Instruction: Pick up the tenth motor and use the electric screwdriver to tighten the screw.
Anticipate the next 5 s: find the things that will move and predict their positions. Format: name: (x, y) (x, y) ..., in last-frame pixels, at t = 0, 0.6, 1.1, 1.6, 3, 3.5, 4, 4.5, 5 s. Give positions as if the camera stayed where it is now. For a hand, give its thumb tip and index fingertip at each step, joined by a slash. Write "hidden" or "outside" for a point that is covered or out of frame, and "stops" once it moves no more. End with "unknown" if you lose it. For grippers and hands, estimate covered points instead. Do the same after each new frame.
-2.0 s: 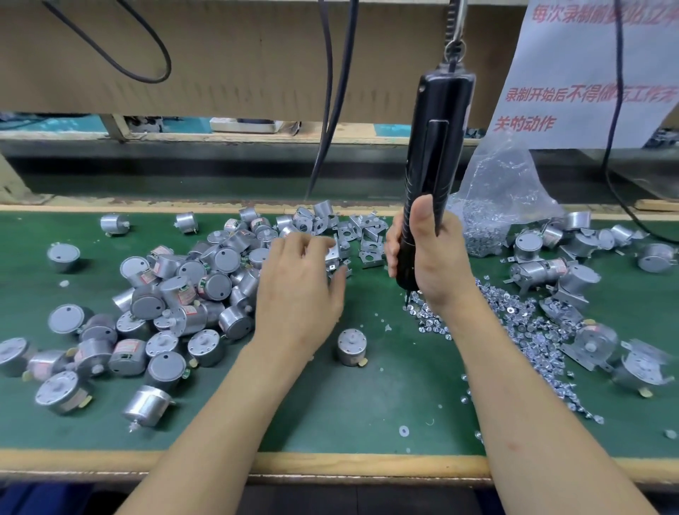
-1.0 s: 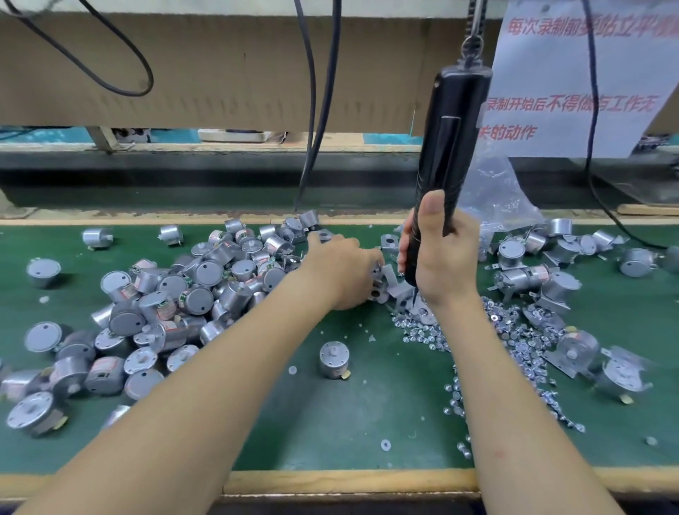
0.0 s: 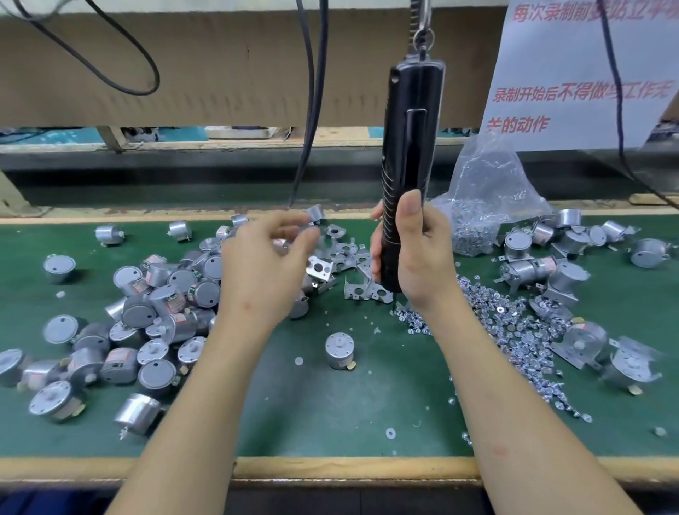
black electric screwdriver: (407, 173) (366, 198) (368, 193) (369, 193) (366, 200) (358, 207) (352, 212) (345, 218) (341, 213)
metal mounting bracket: (284, 244) (311, 347) (313, 346) (301, 345) (337, 350) stops
tiny silver screw: hidden (356, 323) (352, 326) (353, 328) (324, 354) (322, 358) stops
left hand: (315, 228)/(315, 222) (336, 356)/(330, 314) (344, 360)/(338, 324) (311, 365)/(306, 330) (340, 364)/(335, 339) (340, 363)/(333, 347) (345, 367)/(335, 349) (343, 369)/(330, 353) (344, 371)/(327, 352)
right hand: (408, 182)/(372, 219) (367, 209)/(342, 250) (384, 215)/(337, 251) (373, 210)/(337, 250) (369, 222)/(317, 278) (361, 230)/(313, 287) (351, 241)/(309, 294) (335, 248)/(300, 305) (344, 240)/(300, 300)

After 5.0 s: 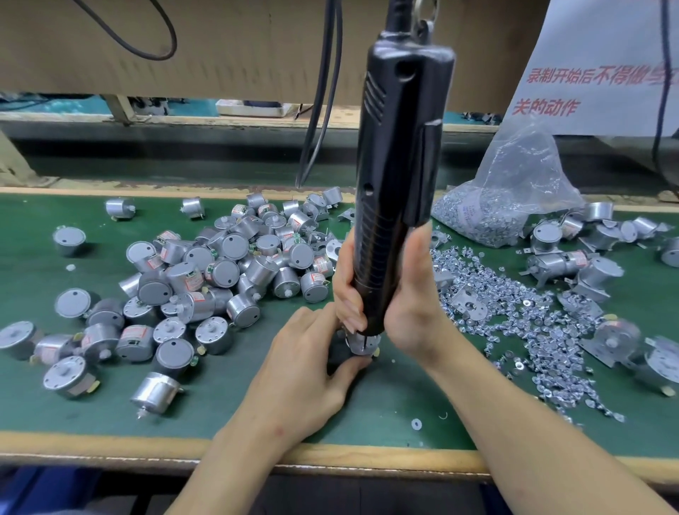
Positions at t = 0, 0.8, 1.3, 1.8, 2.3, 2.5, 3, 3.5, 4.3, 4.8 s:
black electric screwdriver: (392, 189) (456, 161) (443, 177) (438, 182) (428, 181) (427, 182) (427, 184) (422, 185) (421, 174) (403, 190)
small round silver motor: (362, 346) (367, 355) (368, 354) (369, 354) (368, 352) (368, 351) (367, 348) (365, 344) (373, 357) (370, 357)
tiny silver screw: hidden hidden hidden hidden (405, 320) (406, 319) (406, 319) (408, 319) (399, 326) (393, 330)
left hand: (368, 359)/(355, 338) (376, 355)/(373, 324) (372, 354)/(370, 327) (379, 371)/(381, 358) (377, 367)/(377, 359) (376, 367)/(378, 359) (384, 371)/(369, 322) (369, 352)/(367, 316) (383, 377)/(381, 335) (383, 374)/(372, 341)
right hand: (399, 218)/(336, 282) (467, 169)/(413, 230) (452, 181)/(405, 241) (447, 186)/(403, 248) (441, 190)/(388, 251) (441, 191)/(388, 251) (439, 191)/(386, 251) (435, 191)/(386, 251) (442, 190)/(379, 254) (421, 201)/(368, 261)

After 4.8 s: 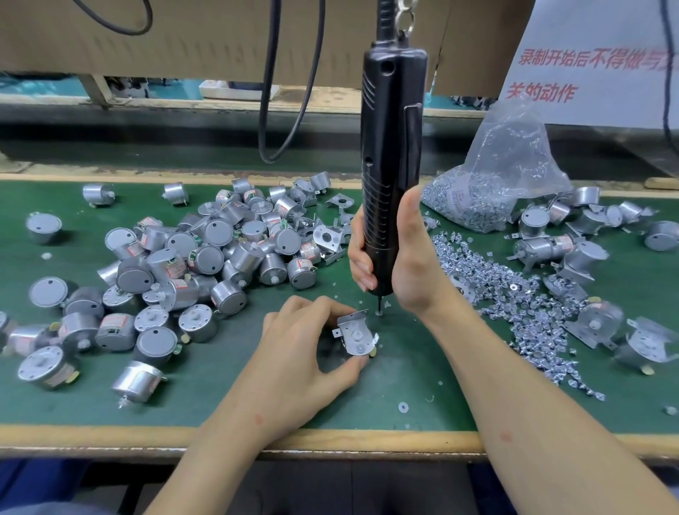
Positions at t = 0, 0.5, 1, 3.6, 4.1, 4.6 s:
black electric screwdriver: (389, 170) (398, 159) (409, 144) (375, 161) (391, 150) (383, 171)
small round silver motor: (358, 342) (358, 340) (359, 341) (361, 340) (362, 340) (340, 334)
metal mounting bracket: (355, 333) (357, 332) (356, 333) (358, 334) (359, 332) (337, 326)
tiny silver screw: (379, 313) (379, 312) (359, 322) (352, 327) (348, 327) (365, 324)
left hand: (370, 358)/(360, 326) (367, 356)/(365, 321) (366, 357)/(360, 321) (367, 351)/(348, 334) (369, 351)/(359, 319) (345, 349)/(341, 320)
right hand: (407, 179)/(354, 245) (416, 171)/(355, 240) (432, 168)/(349, 241) (361, 184)/(317, 244) (409, 178)/(336, 249) (400, 187)/(341, 254)

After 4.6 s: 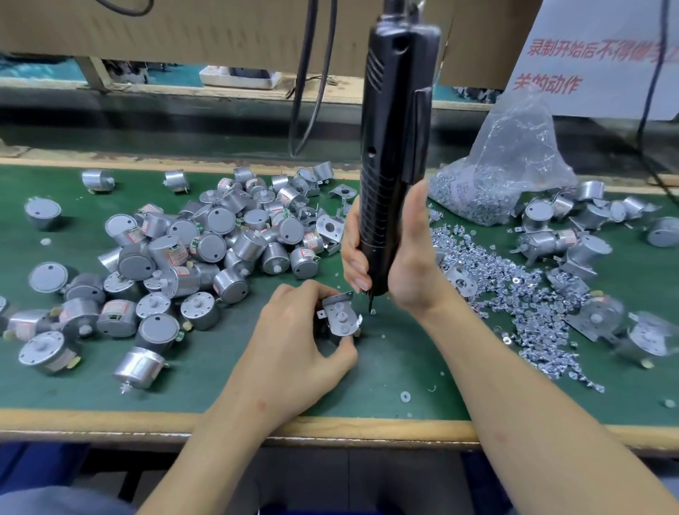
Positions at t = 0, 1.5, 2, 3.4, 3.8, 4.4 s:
black electric screwdriver: (393, 157) (392, 159) (397, 157) (420, 135) (408, 137) (384, 141)
small round silver motor: (343, 324) (343, 324) (343, 324) (361, 330) stops
metal mounting bracket: (341, 315) (340, 315) (341, 315) (358, 323) stops
tiny silver screw: (371, 312) (381, 307) (380, 308) (367, 308) (359, 311) (358, 313)
left hand: (348, 339)/(345, 309) (349, 338)/(344, 310) (349, 337)/(345, 307) (369, 346)/(365, 309) (368, 344)/(359, 311) (367, 344)/(354, 311)
right hand: (410, 172)/(347, 243) (410, 171)/(356, 238) (414, 170)/(357, 238) (447, 154)/(357, 229) (429, 158)/(348, 237) (401, 165)/(334, 243)

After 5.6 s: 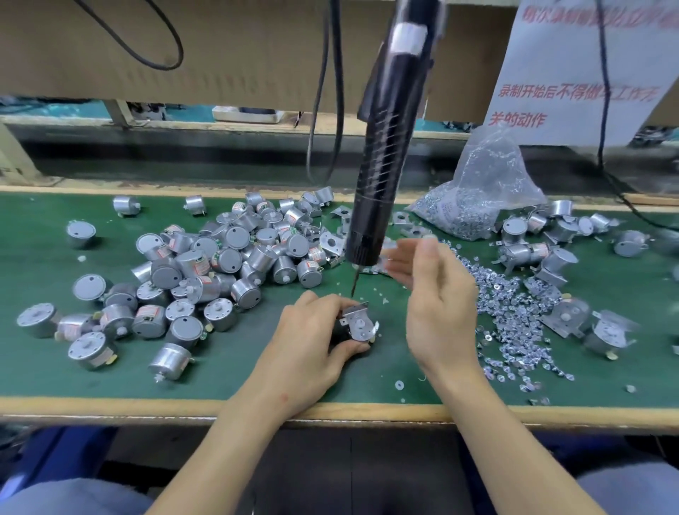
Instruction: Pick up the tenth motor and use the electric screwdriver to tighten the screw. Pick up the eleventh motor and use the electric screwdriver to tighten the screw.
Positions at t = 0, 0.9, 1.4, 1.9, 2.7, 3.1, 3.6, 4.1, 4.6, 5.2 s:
black electric screwdriver: (388, 133) (388, 133) (388, 133) (326, 136) (432, 156) (435, 165) (434, 168) (425, 170) (424, 172) (431, 163)
small round silver motor: (360, 329) (599, 256) hidden hidden hidden hidden hidden hidden hidden hidden
small round silver motor: (170, 362) hidden hidden (198, 356) (354, 314) stops
metal mounting bracket: (358, 322) (599, 250) hidden hidden hidden hidden hidden hidden hidden hidden
left hand: (370, 340)/(364, 307) (620, 252)/(590, 238) (271, 314)/(245, 306) (211, 366)/(186, 348) (371, 324)/(356, 304) (375, 328)/(353, 310) (374, 325)/(354, 309) (373, 325)/(354, 310) (378, 321)/(354, 308) (365, 268)/(356, 264)
right hand: (428, 235)/(390, 253) (668, 209)/(606, 228) (317, 207)/(379, 176) (298, 182)/(315, 154) (456, 137)/(397, 188) (468, 144)/(403, 202) (463, 147)/(400, 202) (457, 153)/(393, 208) (451, 152)/(392, 208) (462, 148)/(393, 196)

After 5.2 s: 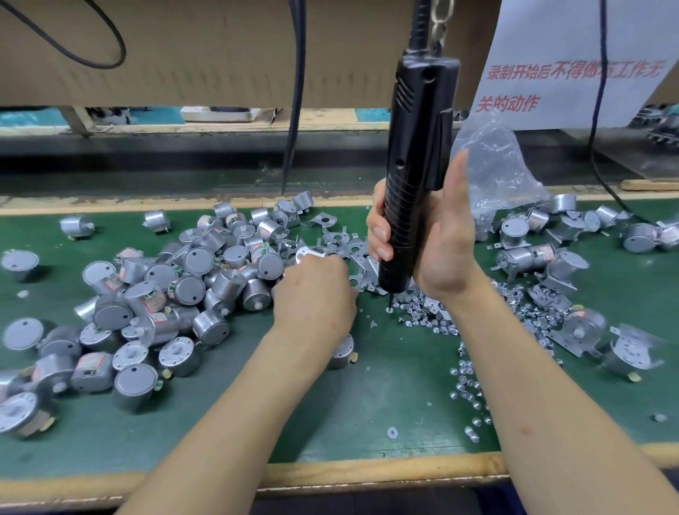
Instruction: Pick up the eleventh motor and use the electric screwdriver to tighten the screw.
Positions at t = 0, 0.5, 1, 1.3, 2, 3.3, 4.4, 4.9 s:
black electric screwdriver: (414, 172) (401, 178) (385, 191) (386, 191) (368, 171) (373, 171) (355, 181) (352, 192)
metal mounting bracket: hidden (314, 285) (302, 336) (318, 337) (307, 336) (336, 340) (337, 344) (334, 345)
tiny silver screw: (390, 309) (381, 318) (361, 328) (356, 328) (351, 324) (335, 348) (322, 353) (323, 355)
left hand: (348, 286)/(338, 281) (296, 289)/(298, 287) (310, 349)/(298, 322) (346, 362)/(342, 317) (317, 355)/(303, 334) (343, 363)/(338, 319) (343, 360)/(337, 331) (345, 363)/(330, 345)
right hand: (452, 151)/(372, 210) (438, 157)/(359, 217) (421, 167)/(351, 236) (421, 174)/(348, 235) (376, 182)/(325, 208) (405, 188)/(309, 210) (382, 198)/(297, 235) (365, 221)/(302, 264)

